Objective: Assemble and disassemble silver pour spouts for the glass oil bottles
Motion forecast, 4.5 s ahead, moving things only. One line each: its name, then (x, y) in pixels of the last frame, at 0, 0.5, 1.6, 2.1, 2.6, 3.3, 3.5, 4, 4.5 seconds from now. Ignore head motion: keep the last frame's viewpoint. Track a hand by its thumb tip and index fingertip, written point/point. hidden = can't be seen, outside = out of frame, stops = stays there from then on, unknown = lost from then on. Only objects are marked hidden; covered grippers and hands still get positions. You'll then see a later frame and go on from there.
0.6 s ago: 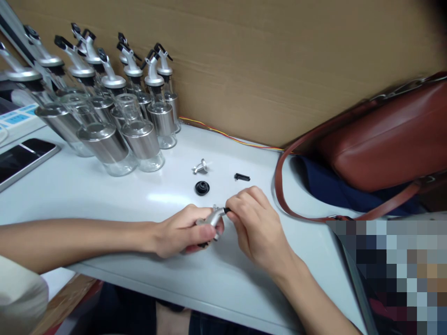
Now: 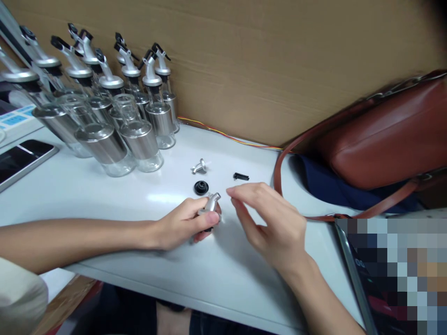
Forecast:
silver pour spout: (211, 206) (217, 219) (216, 213) (219, 211) (228, 204) (219, 221) (217, 219) (216, 205) (219, 204)
black ribbed stopper: hidden hidden (201, 220) (208, 211) (215, 201) (210, 218) (209, 216) (209, 202) (211, 202)
left hand: (222, 212)/(211, 225) (228, 237)/(220, 232) (227, 224)/(212, 232) (231, 231)/(217, 211) (221, 209)/(212, 215) (220, 219)/(200, 224) (219, 215)/(198, 221) (215, 202)/(198, 206) (215, 192)/(194, 209)
right hand: (240, 201)/(225, 199) (260, 194)/(251, 194) (245, 185)/(245, 194) (229, 206)/(234, 221) (238, 204)/(242, 220) (218, 221)/(219, 242) (216, 217)/(219, 235) (218, 207)/(217, 223) (221, 210)/(216, 213)

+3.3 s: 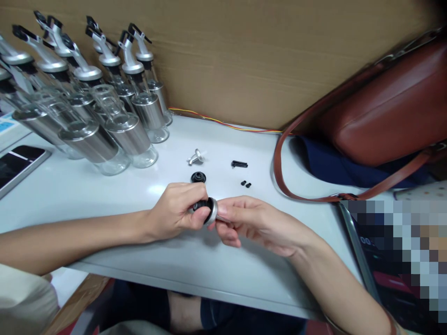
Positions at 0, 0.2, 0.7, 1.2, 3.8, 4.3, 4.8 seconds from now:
silver pour spout: (214, 210) (212, 209) (210, 194) (213, 193) (219, 232) (216, 227) (215, 211)
black ribbed stopper: (205, 208) (204, 206) (202, 193) (205, 192) (210, 224) (207, 220) (205, 207)
left hand: (213, 208)/(196, 216) (212, 204)/(193, 212) (207, 191)/(193, 197) (207, 181)/(189, 200) (216, 212)/(188, 221) (215, 208)/(189, 219) (213, 193)/(190, 210)
right hand: (212, 211)/(215, 231) (210, 206)/(215, 225) (212, 197)/(212, 213) (215, 200)/(210, 202) unknown

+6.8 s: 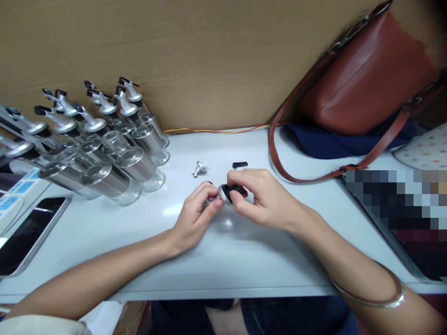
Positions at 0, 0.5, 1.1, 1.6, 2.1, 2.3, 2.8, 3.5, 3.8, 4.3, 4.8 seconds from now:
silver pour spout: (221, 194) (213, 193) (214, 205) (216, 204) (222, 200) (223, 198) (221, 198) (218, 195) (219, 195) (217, 203) (218, 209)
black ribbed stopper: (233, 192) (224, 193) (220, 203) (224, 204) (233, 200) (233, 197) (230, 194) (226, 194) (225, 194) (229, 202) (230, 209)
left hand: (221, 199)/(222, 205) (212, 187)/(210, 208) (222, 194)/(204, 216) (215, 197)/(204, 218) (222, 203)/(219, 210) (222, 200)/(223, 202) (226, 202)/(218, 207) (220, 193)/(216, 215) (218, 185)/(208, 219) (215, 189)/(195, 222) (223, 191)/(209, 229)
right hand: (231, 194)/(239, 199) (221, 190)/(229, 200) (216, 207)/(228, 211) (222, 194)/(234, 207) (222, 192)/(238, 206) (225, 187)/(239, 204) (223, 181)/(243, 198) (224, 179)/(244, 202) (224, 182)/(241, 204) (214, 198)/(236, 208) (225, 200)/(238, 216)

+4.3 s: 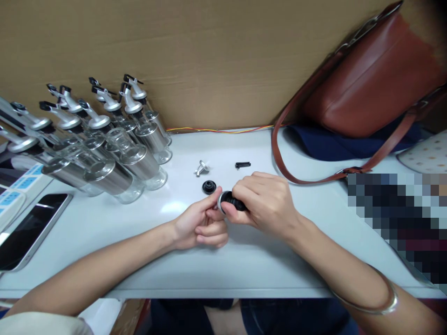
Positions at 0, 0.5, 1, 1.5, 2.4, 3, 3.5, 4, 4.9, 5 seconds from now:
silver pour spout: (221, 203) (222, 208) (220, 201) (231, 206) (225, 204) (231, 198) (225, 209) (219, 211) (206, 194) (204, 193)
black ribbed stopper: (233, 202) (234, 209) (229, 201) (238, 199) (234, 202) (241, 195) (235, 208) (233, 209) (218, 192) (216, 192)
left hand: (219, 188)/(199, 221) (227, 191)/(213, 228) (215, 201)/(214, 212) (230, 212)/(230, 212) (230, 221)/(214, 208) (238, 212)/(219, 209) (223, 211)/(212, 226) (221, 200)/(200, 225) (207, 192)/(200, 212) (205, 187)/(192, 210)
right hand: (220, 197)/(240, 208) (230, 199)/(242, 216) (230, 190)/(240, 211) (223, 187)/(240, 210) (224, 185)/(243, 204) (233, 176)/(254, 201) (238, 190)/(252, 219) (224, 198)/(238, 215) (233, 195)/(209, 200) (231, 194)/(208, 199)

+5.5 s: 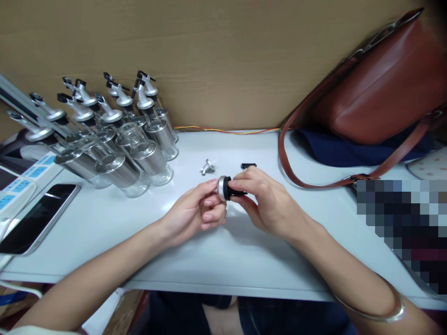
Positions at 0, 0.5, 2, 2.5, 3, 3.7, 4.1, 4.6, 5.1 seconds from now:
silver pour spout: (220, 188) (222, 195) (227, 193) (229, 188) (227, 185) (228, 191) (230, 194) (225, 192) (212, 190)
left hand: (221, 177)/(203, 205) (223, 193)/(211, 214) (219, 190)/(220, 185) (208, 183)/(222, 183) (218, 182)/(218, 178) (226, 196)/(221, 193) (230, 196)/(223, 204) (224, 185)/(212, 204) (215, 174)/(197, 199)
right hand: (233, 194)/(225, 192) (237, 197)/(235, 203) (234, 186)/(235, 198) (236, 184)/(233, 198) (233, 180)/(237, 198) (236, 183)/(241, 196) (240, 188)/(261, 204) (232, 187)/(242, 200) (223, 197)/(223, 187)

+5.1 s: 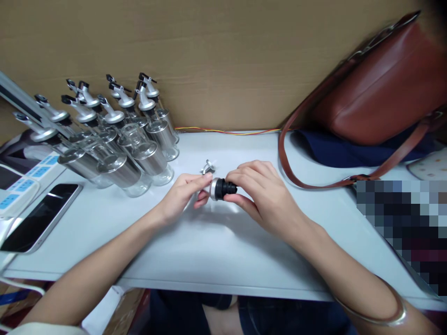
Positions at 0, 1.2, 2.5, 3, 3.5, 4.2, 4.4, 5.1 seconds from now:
silver pour spout: (212, 190) (194, 162) (200, 167) (200, 167) (201, 167) (191, 164) (196, 172) (215, 194)
black ribbed stopper: (225, 189) (232, 184) (224, 198) (224, 201) (224, 201) (225, 189) (222, 171) (215, 171)
silver pour spout: (207, 167) (207, 167) (207, 167) (207, 167) (207, 167) (200, 161) (204, 170) (225, 209)
black ribbed stopper: hidden (214, 186) (215, 187) (214, 183) (212, 183) (214, 174) (214, 153) (204, 167)
left hand: (215, 174)/(197, 198) (192, 167)/(191, 165) (208, 186)/(218, 185) (208, 179)/(214, 172) (206, 175)/(215, 170) (203, 171)/(205, 168) (209, 179)/(211, 176) (222, 209)/(224, 212)
right hand: (223, 197)/(223, 187) (238, 185)/(228, 179) (235, 203)/(224, 193) (225, 207)/(211, 194) (222, 203)/(208, 194) (223, 190)/(209, 182) (220, 175)/(207, 165) (221, 167)/(219, 165)

